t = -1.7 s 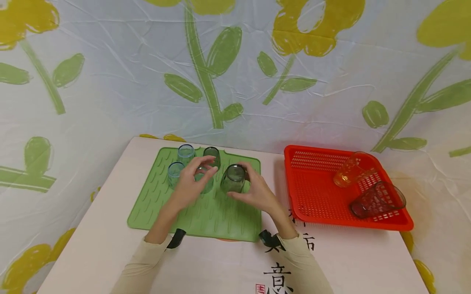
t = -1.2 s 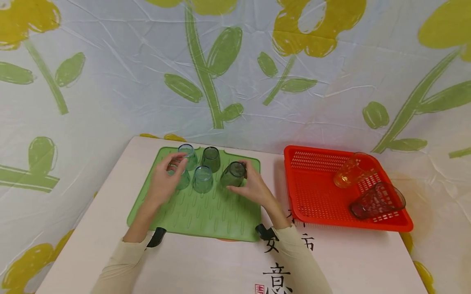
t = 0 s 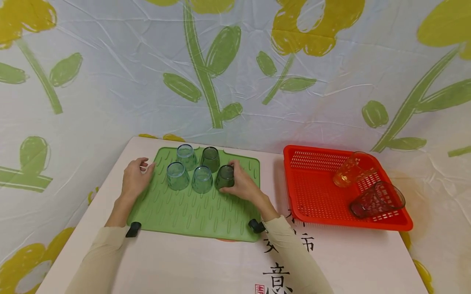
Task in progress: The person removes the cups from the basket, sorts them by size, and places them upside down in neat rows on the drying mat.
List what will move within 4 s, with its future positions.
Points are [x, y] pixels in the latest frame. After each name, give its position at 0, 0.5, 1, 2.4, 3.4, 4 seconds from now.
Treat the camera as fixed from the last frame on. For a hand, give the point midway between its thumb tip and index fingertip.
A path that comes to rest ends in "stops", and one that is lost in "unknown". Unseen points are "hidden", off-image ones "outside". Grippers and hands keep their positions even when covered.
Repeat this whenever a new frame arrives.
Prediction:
right hand: [225, 177] [224, 180] [224, 180] [227, 179] [252, 169] [291, 163]

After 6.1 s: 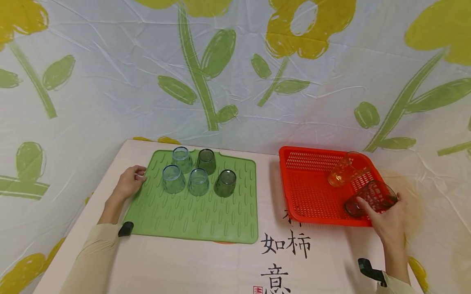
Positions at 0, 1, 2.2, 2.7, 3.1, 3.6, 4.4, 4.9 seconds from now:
tall dark gray glass: [369, 199] [364, 189] [329, 168] [303, 163] [284, 162] [267, 162] [254, 166] [251, 178]
left hand: [145, 174] [145, 174] [159, 155] [184, 152] [210, 155] [234, 164] [241, 175] [234, 175]
right hand: [383, 196] [369, 183] [334, 163] [308, 158] [290, 157] [273, 156] [268, 155] [264, 177]

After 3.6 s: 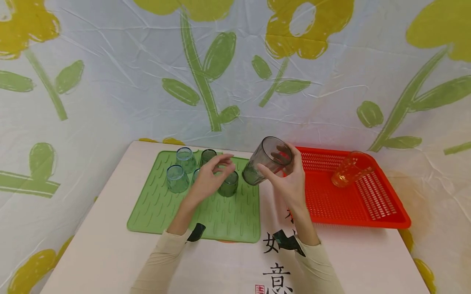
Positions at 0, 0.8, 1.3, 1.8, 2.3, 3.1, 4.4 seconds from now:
tall dark gray glass: [266, 161] [255, 164] [251, 176] [241, 183] [239, 190] [228, 192] [188, 199]
left hand: [235, 163] [243, 174] [235, 174] [243, 175] [247, 181] [203, 160] [156, 161]
right hand: [274, 155] [268, 154] [265, 176] [249, 187] [240, 186] [229, 190] [187, 198]

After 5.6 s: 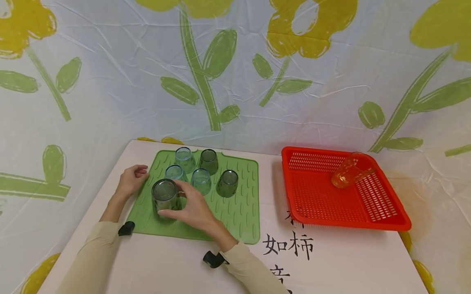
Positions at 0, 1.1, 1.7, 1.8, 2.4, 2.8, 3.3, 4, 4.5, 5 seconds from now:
right hand: [164, 197] [159, 199] [163, 199] [166, 198] [189, 189] [205, 181] [240, 161] [288, 148] [320, 143] [350, 144]

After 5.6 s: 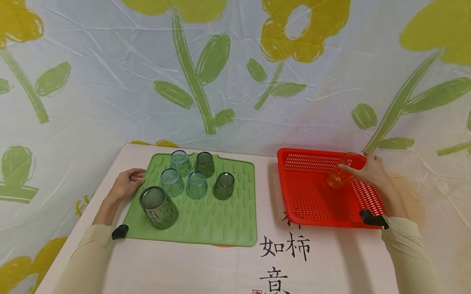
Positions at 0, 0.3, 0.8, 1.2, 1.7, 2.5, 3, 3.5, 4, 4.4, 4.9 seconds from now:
tall yellow glass: [344, 171] [346, 170] [345, 172] [345, 171] [345, 168] [341, 165] [339, 166] [330, 167] [311, 171] [294, 176] [275, 182]
left hand: [144, 176] [144, 176] [144, 176] [144, 176] [144, 176] [142, 173] [143, 164] [157, 159] [183, 166] [201, 174] [221, 185]
right hand: [356, 159] [358, 164] [354, 165] [354, 162] [353, 157] [350, 158] [346, 160] [338, 163] [320, 168] [302, 174] [285, 179]

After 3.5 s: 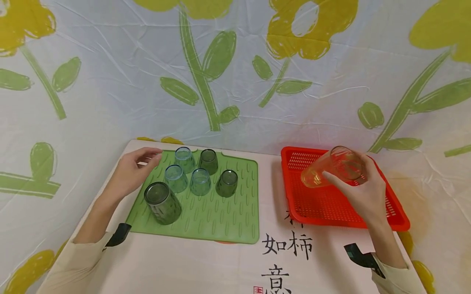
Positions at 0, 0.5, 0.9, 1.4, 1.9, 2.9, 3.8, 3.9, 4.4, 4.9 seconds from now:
tall yellow glass: [333, 168] [314, 171] [296, 176] [278, 182] [261, 186] [252, 193] [246, 195] [245, 196] [246, 203] [237, 199]
left hand: [161, 155] [187, 163] [204, 172] [223, 182] [239, 193] [236, 192] [247, 185] [250, 187] [255, 197] [231, 175]
right hand: [342, 164] [323, 169] [305, 174] [287, 179] [273, 183] [273, 192] [250, 208] [248, 207] [245, 201] [238, 196]

